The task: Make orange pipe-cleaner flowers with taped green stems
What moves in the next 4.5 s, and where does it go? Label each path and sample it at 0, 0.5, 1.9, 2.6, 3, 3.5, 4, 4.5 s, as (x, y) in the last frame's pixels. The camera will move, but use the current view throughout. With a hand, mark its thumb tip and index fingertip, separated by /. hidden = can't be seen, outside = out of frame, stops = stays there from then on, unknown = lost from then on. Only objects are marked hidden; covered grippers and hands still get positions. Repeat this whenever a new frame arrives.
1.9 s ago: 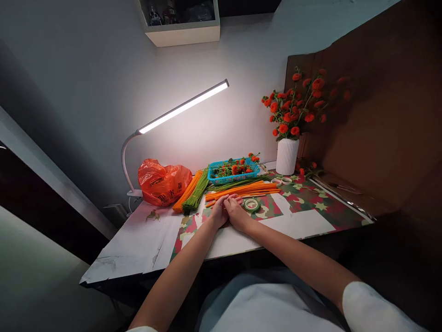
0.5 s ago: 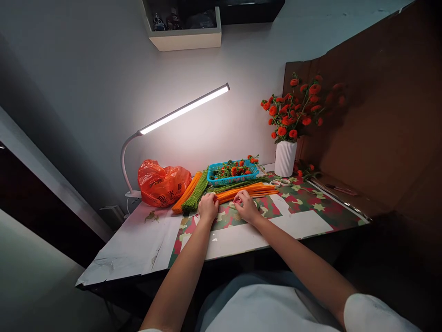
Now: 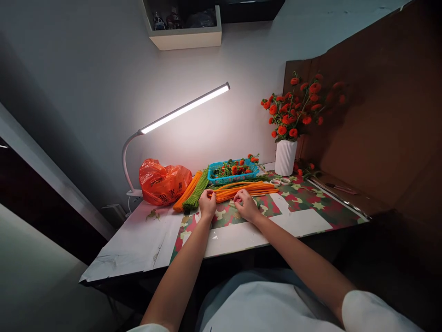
orange pipe cleaner: hidden hidden hidden (234, 158) (183, 149) (199, 202) (195, 221) (196, 221)
orange pipe cleaner: hidden hidden hidden (242, 151) (278, 150) (268, 189) (263, 197) (265, 198)
left hand: (214, 192)/(214, 193) (220, 189)/(221, 191) (225, 193)/(229, 192) (225, 170)/(224, 166) (158, 136)/(160, 136) (226, 187)/(229, 186) (229, 195)/(230, 194) (232, 195)/(231, 195)
right hand: (237, 202)/(235, 202) (232, 205)/(229, 205) (232, 203)/(227, 197) (239, 160)/(235, 161) (259, 148)/(255, 150) (251, 185)/(241, 183) (235, 195)/(236, 200) (238, 195)/(239, 201)

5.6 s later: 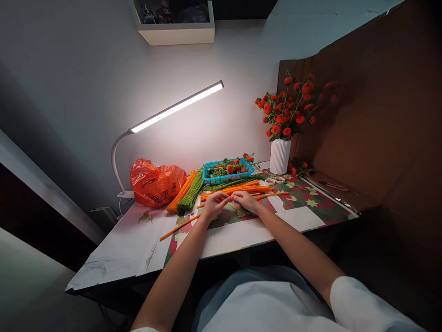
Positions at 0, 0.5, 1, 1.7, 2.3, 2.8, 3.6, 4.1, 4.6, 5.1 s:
orange pipe cleaner: (193, 219) (193, 216) (193, 214) (194, 213) (192, 211) (193, 217) (195, 209) (196, 208) (195, 215) (196, 207)
left hand: (231, 199)/(230, 200) (231, 200)/(229, 203) (231, 203)/(228, 206) (229, 204)/(225, 208) (227, 201)/(230, 202) (228, 202)/(230, 203) (231, 202)/(232, 202) (230, 201)/(229, 203) (230, 201)/(227, 205) (230, 199)/(232, 199)

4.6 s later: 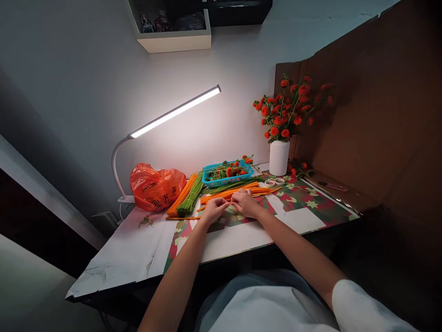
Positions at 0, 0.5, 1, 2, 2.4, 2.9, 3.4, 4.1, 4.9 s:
orange pipe cleaner: (195, 219) (196, 211) (195, 220) (195, 212) (195, 210) (195, 214) (197, 216) (210, 195) (246, 194)
orange pipe cleaner: (260, 190) (261, 197) (260, 192) (258, 195) (259, 195) (261, 194) (258, 191) (276, 181) (316, 184)
left hand: (230, 204)/(227, 208) (230, 202)/(232, 202) (230, 204)/(230, 205) (230, 203)/(231, 205) (232, 205)/(236, 204) (230, 201)/(231, 203) (231, 203)/(231, 204) (197, 191)/(199, 200) (218, 194)/(216, 202)
right hand: (233, 202)/(234, 206) (233, 200)/(234, 207) (234, 202)/(233, 206) (234, 200)/(239, 205) (237, 201)/(243, 203) (232, 200)/(236, 204) (234, 200)/(234, 205) (256, 184)/(255, 185) (287, 183)/(285, 183)

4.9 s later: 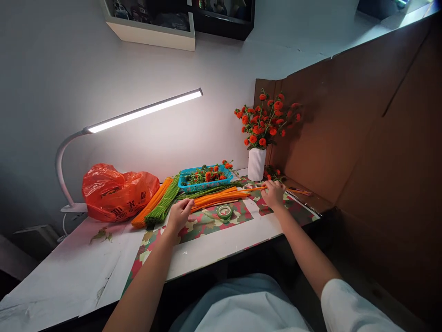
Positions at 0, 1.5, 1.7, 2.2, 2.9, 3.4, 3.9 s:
orange pipe cleaner: (224, 199) (231, 212) (230, 213) (236, 211) (247, 195) (238, 186) (237, 197)
orange pipe cleaner: (287, 189) (282, 198) (281, 198) (284, 197) (287, 183) (284, 185) (283, 188)
thin wooden stick: hidden hidden hidden hidden (177, 202) (191, 199) (201, 187)
left hand: (195, 200)/(192, 209) (203, 201)/(210, 204) (204, 202)/(211, 203) (196, 198)/(201, 203) (175, 198)/(174, 209) (196, 201)/(195, 202) (198, 199)/(200, 201)
right hand: (262, 188)/(261, 188) (200, 213)/(202, 216) (201, 213)/(201, 215) (205, 207)/(206, 212) (217, 204)/(217, 205) (216, 199)/(213, 201) (204, 204)/(204, 197)

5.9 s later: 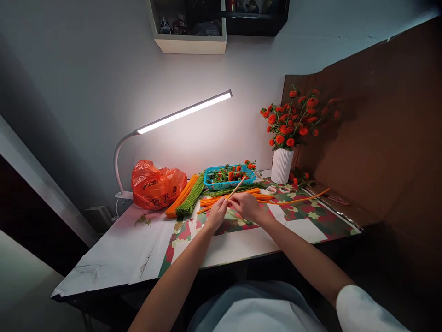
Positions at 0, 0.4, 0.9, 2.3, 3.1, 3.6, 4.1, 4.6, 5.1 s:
orange pipe cleaner: (261, 203) (257, 203) (269, 193) (262, 200) (250, 194) (242, 208) (234, 198) (238, 202) (234, 207)
orange pipe cleaner: (304, 199) (305, 201) (311, 194) (301, 197) (282, 187) (286, 192) (278, 190) (280, 194) (276, 189)
thin wooden stick: (235, 189) (236, 188) (245, 214) (237, 190) (236, 194) (247, 207) (235, 193) (241, 199) (240, 206)
left hand: (230, 199)/(226, 207) (228, 198)/(226, 206) (238, 213)/(237, 223) (228, 197)/(226, 206) (226, 198)/(225, 209) (235, 209)/(229, 219) (227, 197)/(224, 208) (229, 204)/(227, 213) (231, 208)/(228, 218)
right hand: (230, 200)/(232, 206) (232, 200)/(239, 207) (237, 209)/(246, 210) (235, 201)/(234, 205) (233, 202)/(238, 206) (242, 208)/(243, 207) (234, 197)/(234, 201) (240, 202)/(240, 202) (237, 204)/(238, 205)

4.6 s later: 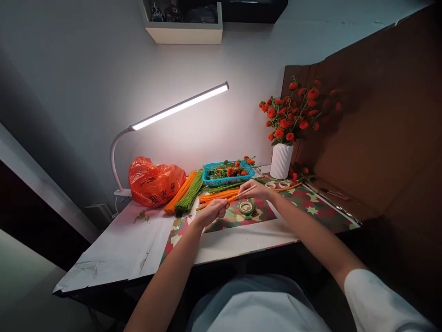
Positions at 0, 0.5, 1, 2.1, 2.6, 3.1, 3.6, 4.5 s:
orange pipe cleaner: (236, 197) (233, 203) (230, 197) (233, 210) (231, 203) (228, 197) (231, 204) (230, 201)
thin wooden stick: (240, 195) (239, 202) (235, 191) (238, 208) (235, 202) (233, 191) (240, 202) (235, 199)
left hand: (227, 200)/(225, 208) (230, 204)/(227, 214) (226, 194)/(225, 204) (231, 208)/(227, 218) (228, 203)/(226, 212) (224, 193)/(223, 204) (227, 204)/(224, 214) (226, 200)/(223, 210)
right hand: (238, 198)/(238, 198) (236, 200)/(237, 201) (233, 194)/(233, 197) (239, 208)/(239, 208) (235, 197)/(237, 199) (235, 194)/(232, 196) (239, 204)/(241, 204) (237, 195)/(238, 198)

